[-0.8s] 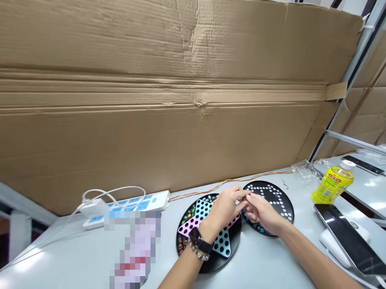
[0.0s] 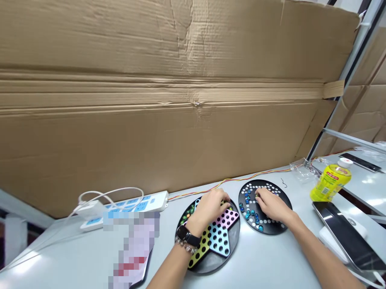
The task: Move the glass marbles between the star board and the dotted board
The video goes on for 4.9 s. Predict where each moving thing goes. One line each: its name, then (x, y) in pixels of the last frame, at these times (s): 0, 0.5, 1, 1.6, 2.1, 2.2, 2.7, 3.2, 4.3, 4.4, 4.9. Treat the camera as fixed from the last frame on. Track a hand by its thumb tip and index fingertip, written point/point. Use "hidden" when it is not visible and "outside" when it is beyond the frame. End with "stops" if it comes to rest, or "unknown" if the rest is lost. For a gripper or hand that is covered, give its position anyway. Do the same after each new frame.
left hand: (227, 203)/(230, 202) (230, 206)/(230, 207) (230, 203)/(231, 208) (245, 197)/(251, 190) (232, 206)/(231, 206) (232, 206)/(231, 207) (227, 209)/(230, 211) (243, 200)/(245, 200) (207, 199)/(213, 200) stops
right hand: (258, 196)/(257, 199) (257, 194)/(253, 193) (254, 191)/(253, 192) (246, 191)/(249, 201) (257, 198)/(254, 198) (258, 196)/(254, 197) (260, 194)/(256, 196) (246, 192)/(243, 201) (258, 195)/(255, 194) stops

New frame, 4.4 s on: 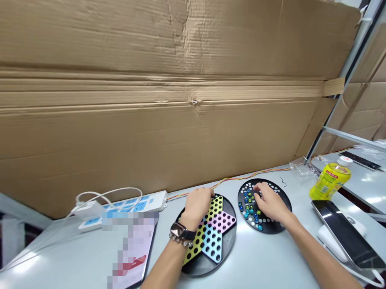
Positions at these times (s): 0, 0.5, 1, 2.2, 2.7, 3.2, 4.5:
left hand: (207, 198)/(213, 197) (208, 199)/(212, 197) (217, 192)/(219, 192) (205, 199)/(208, 200) (208, 199)/(207, 202) (204, 201)/(208, 201) (209, 197)/(209, 200)
right hand: (257, 194)/(254, 193) (257, 193)/(254, 192) (251, 191)/(251, 193) (256, 188)/(254, 197) (259, 183)/(257, 194) unknown

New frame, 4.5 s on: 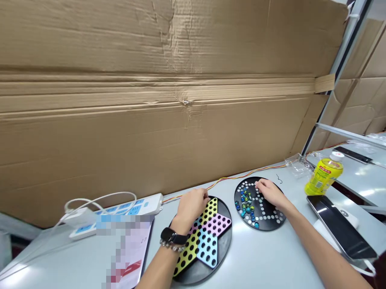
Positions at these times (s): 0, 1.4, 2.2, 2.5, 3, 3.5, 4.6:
left hand: (205, 198)/(206, 201) (243, 204)/(244, 200) (187, 211)/(191, 208) (168, 239)/(170, 240) (163, 262)/(170, 257) (169, 253)/(171, 255) (223, 239)/(228, 232)
right hand: (255, 182)/(258, 190) (244, 197)/(244, 198) (252, 192)/(252, 197) (243, 205)/(243, 208) (252, 184)/(254, 195) (258, 180)/(256, 191) (218, 221)/(225, 242)

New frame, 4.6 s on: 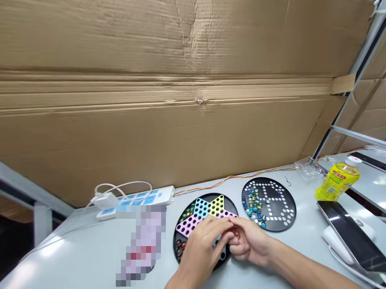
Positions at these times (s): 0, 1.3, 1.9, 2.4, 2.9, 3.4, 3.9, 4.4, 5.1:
bunch of red glass marbles: (180, 248) (182, 244) (195, 224) (235, 234) hidden hidden hidden hidden hidden
left hand: (231, 232)/(236, 227) (179, 247)/(182, 247) (200, 226)/(201, 224) (228, 241)/(232, 231) (177, 244)/(179, 241) (181, 251)/(184, 255) (179, 251)/(184, 250) (223, 238)/(230, 237) (186, 216)/(190, 213)
right hand: (226, 215)/(232, 236) (257, 187)/(262, 194) (244, 194)/(242, 204) (226, 221)/(229, 240) (268, 190)/(267, 196) (266, 182)/(270, 192) (262, 181)/(267, 192) (228, 215)/(224, 244) (262, 188)/(266, 196)

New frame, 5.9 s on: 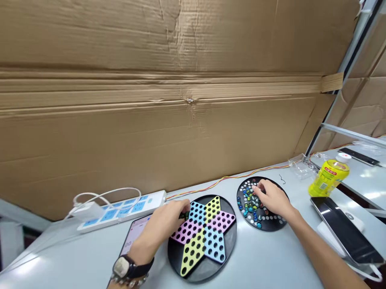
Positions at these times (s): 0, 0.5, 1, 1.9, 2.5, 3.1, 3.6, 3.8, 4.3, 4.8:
round black board with colorful star: (203, 234) (209, 228) (210, 228) (210, 228) (209, 227) (206, 228) stops
left hand: (177, 219)/(186, 215) (185, 216)/(193, 215) (187, 216)/(193, 215) (187, 215)/(189, 217) (181, 219)/(182, 225) (178, 222)/(178, 230) (176, 222)/(175, 229) (192, 211)/(190, 216) (229, 220)/(236, 214) (176, 226)/(180, 224)
right hand: (255, 186)/(258, 191) (257, 181)/(261, 192) (257, 181)/(262, 192) (257, 181)/(263, 193) (257, 182)/(263, 193) (256, 181)/(262, 193) (256, 181)/(262, 193) (251, 183)/(252, 196) (228, 213)/(230, 222) (260, 185)/(261, 191)

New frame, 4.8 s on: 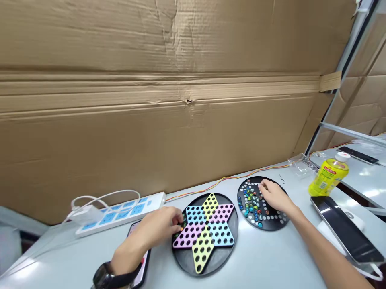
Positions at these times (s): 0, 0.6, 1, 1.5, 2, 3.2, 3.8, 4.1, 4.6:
green glass marble: hidden hidden hidden (227, 224) (256, 194) (263, 186) stops
left hand: (176, 228)/(181, 226) (174, 232)/(179, 231) (186, 209)/(186, 211) (227, 225)/(229, 226) (176, 223)/(180, 221) (169, 229)/(178, 229) (169, 237)/(178, 233) (169, 236)/(178, 235) (175, 232)/(180, 238)
right hand: (260, 185)/(261, 191) (258, 183)/(260, 188) (255, 184)/(257, 189) (226, 223)/(227, 233) (254, 183)/(252, 187) (267, 174)/(261, 175) stops

